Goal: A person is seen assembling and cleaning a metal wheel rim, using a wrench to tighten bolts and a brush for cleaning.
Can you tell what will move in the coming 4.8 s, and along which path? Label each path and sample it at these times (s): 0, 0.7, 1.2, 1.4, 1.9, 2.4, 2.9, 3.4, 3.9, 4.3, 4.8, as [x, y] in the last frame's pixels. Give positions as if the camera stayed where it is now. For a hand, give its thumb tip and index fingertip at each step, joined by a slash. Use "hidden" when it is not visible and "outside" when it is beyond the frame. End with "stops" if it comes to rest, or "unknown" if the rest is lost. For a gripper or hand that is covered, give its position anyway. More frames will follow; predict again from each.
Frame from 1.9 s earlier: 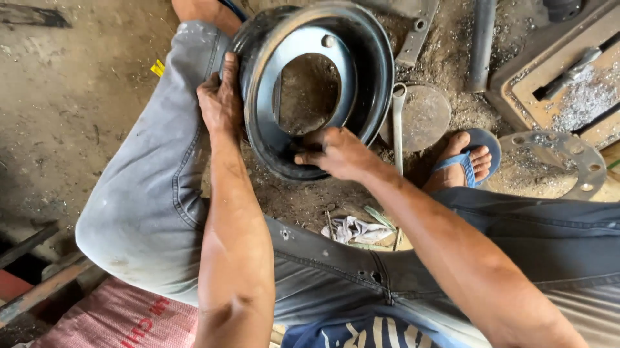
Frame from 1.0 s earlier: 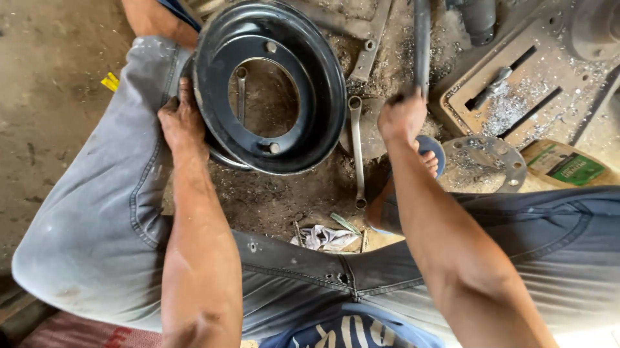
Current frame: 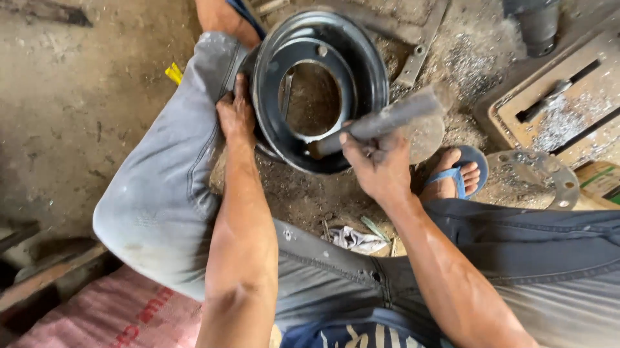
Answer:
black metal wheel rim: [316, 92] [317, 81] [323, 85] [328, 94] [346, 106] [340, 131] [339, 129] [314, 114] [297, 118] [301, 119] [303, 124]
gray metal pipe: [378, 122] [433, 102] [452, 110] [461, 114] stops
left hand: [247, 78]/[251, 93] [247, 73]/[248, 93] [250, 86]/[257, 104] [258, 95]/[262, 113] [336, 153]/[331, 180] [354, 126]/[330, 127] [282, 63]/[284, 82] [283, 112]/[275, 116] [240, 120]/[240, 105] [260, 117]/[258, 100] [265, 124]/[262, 113]
right hand: [348, 135]/[346, 129] [398, 107]/[405, 105] [436, 124]/[457, 123] [419, 125]/[424, 131] [399, 130]/[382, 133] [404, 117]/[390, 125] [347, 94]/[351, 98] [408, 64]/[413, 65] [343, 79]/[333, 69] [288, 121]/[284, 108] [288, 133]/[289, 126]

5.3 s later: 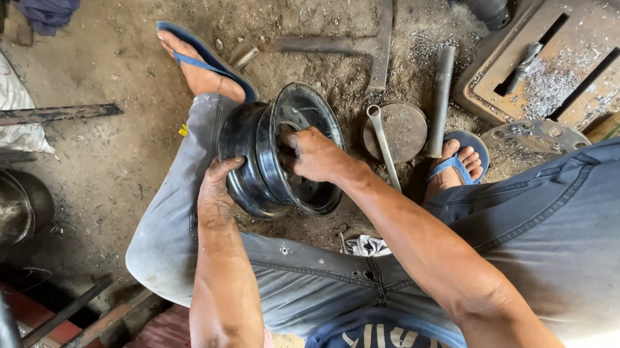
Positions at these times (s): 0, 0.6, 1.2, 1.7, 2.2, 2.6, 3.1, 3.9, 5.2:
right hand: [273, 165]/[275, 159] [275, 163]/[277, 160] [259, 162]/[266, 159] [294, 175]/[298, 176] [275, 159]/[285, 161] [273, 164]/[280, 159] [277, 160]/[282, 160] [281, 162]/[280, 154] [288, 173]/[278, 162]

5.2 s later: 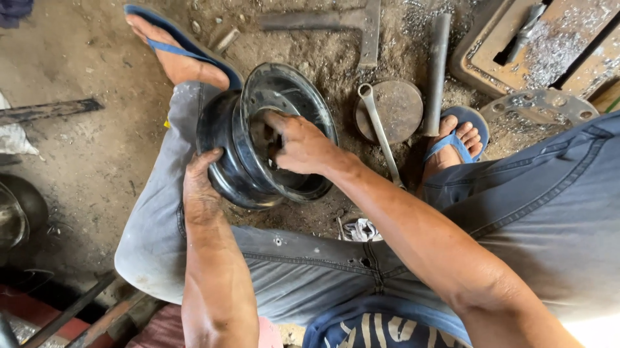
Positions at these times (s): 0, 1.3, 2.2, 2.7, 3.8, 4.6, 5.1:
black metal wheel rim: [267, 136] [273, 141] [278, 132] [281, 128] [297, 123] [317, 120] [335, 110]
small combination wrench: hidden hidden hidden hidden hidden [278, 129] [286, 118]
left hand: [230, 151]/[219, 144] [239, 150]/[224, 139] [258, 132]/[259, 122] [207, 104]/[236, 111] [266, 110]/[268, 112] [275, 110]/[269, 105] [273, 107]/[277, 91]
right hand: [278, 161]/[267, 149] [267, 169]/[260, 133] [289, 113]/[299, 108] [266, 129]/[291, 116] [307, 123]/[325, 111] [347, 112]/[339, 82] [372, 95]/[364, 65]

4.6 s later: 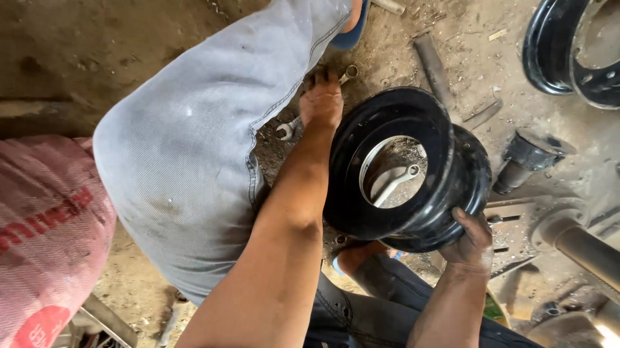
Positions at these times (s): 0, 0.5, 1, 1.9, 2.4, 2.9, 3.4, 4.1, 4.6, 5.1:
black metal wheel rim: [405, 170] [410, 171] [407, 170] [395, 159] [408, 168] [442, 169] [409, 135] [404, 119] stops
long offset ring wrench: [389, 189] [389, 189] [389, 189] [389, 189] [389, 189] [389, 189] [389, 189] [393, 191] [406, 197] [459, 181]
small combination wrench: [316, 102] [394, 145] [369, 171] hidden hidden hidden hidden [391, 121] [395, 119] [388, 114]
left hand: [336, 88]/[332, 75] [406, 132]/[414, 120] [421, 170]/[425, 159] [376, 127]/[379, 114] [456, 160]/[394, 114] [451, 139]/[398, 95] [396, 86]/[355, 67] [406, 86]/[356, 78] [403, 75]/[365, 74] [393, 69]/[362, 71]
right hand: [453, 206]/[455, 172] [469, 210]/[470, 177] [470, 204]/[468, 172] [414, 185]/[422, 172] [423, 178]/[409, 163] [448, 200]/[439, 179] [384, 153]/[399, 136] [397, 191]/[411, 198] [406, 188]/[404, 190] [459, 171]/[452, 172]

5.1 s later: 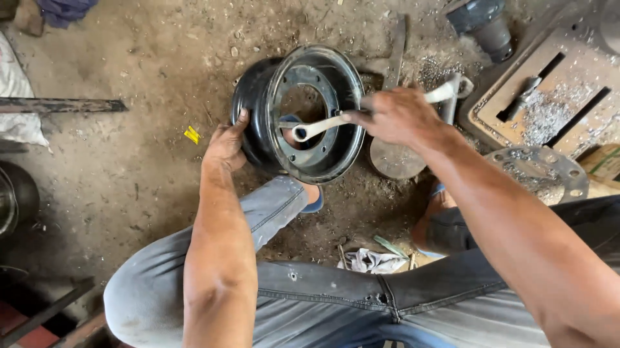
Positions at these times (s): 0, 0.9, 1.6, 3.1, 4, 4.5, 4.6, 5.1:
long offset ring wrench: [383, 109] [361, 64] [349, 107] [316, 144] [312, 137] [348, 89] [334, 80] [314, 74]
left hand: [248, 109]/[250, 122] [245, 105]/[240, 116] [250, 103]/[254, 118] [251, 97]/[249, 107] [250, 99]/[252, 109] [246, 104]/[251, 110] stops
right hand: [350, 111]/[368, 111] [352, 59]/[357, 61] [341, 113]/[344, 132] [297, 136]/[299, 159] [287, 133]/[294, 139] [301, 125]/[319, 129] [305, 117]/[318, 120] [307, 100]/[311, 111]

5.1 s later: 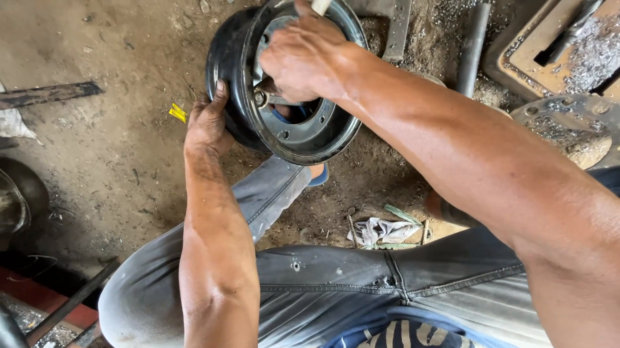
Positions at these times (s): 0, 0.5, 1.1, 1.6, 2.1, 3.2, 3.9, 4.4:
long offset ring wrench: [300, 34] [308, 133] [332, 38] [354, 66] [367, 82] [330, 134] [316, 41] [315, 108]
left hand: [223, 80]/[233, 81] [229, 71]/[231, 82] [221, 76]/[225, 83] [221, 77]/[224, 83] [232, 67]/[233, 80] [231, 67]/[231, 80] [228, 78]/[234, 73] [239, 69]/[237, 83]
right hand: [295, 69]/[301, 84] [281, 107]/[281, 127] [285, 89]/[316, 87] [280, 99]/[311, 95] [299, 102]/[312, 99] [293, 103]/[307, 117] [299, 77]/[312, 86] [295, 99]/[309, 107]

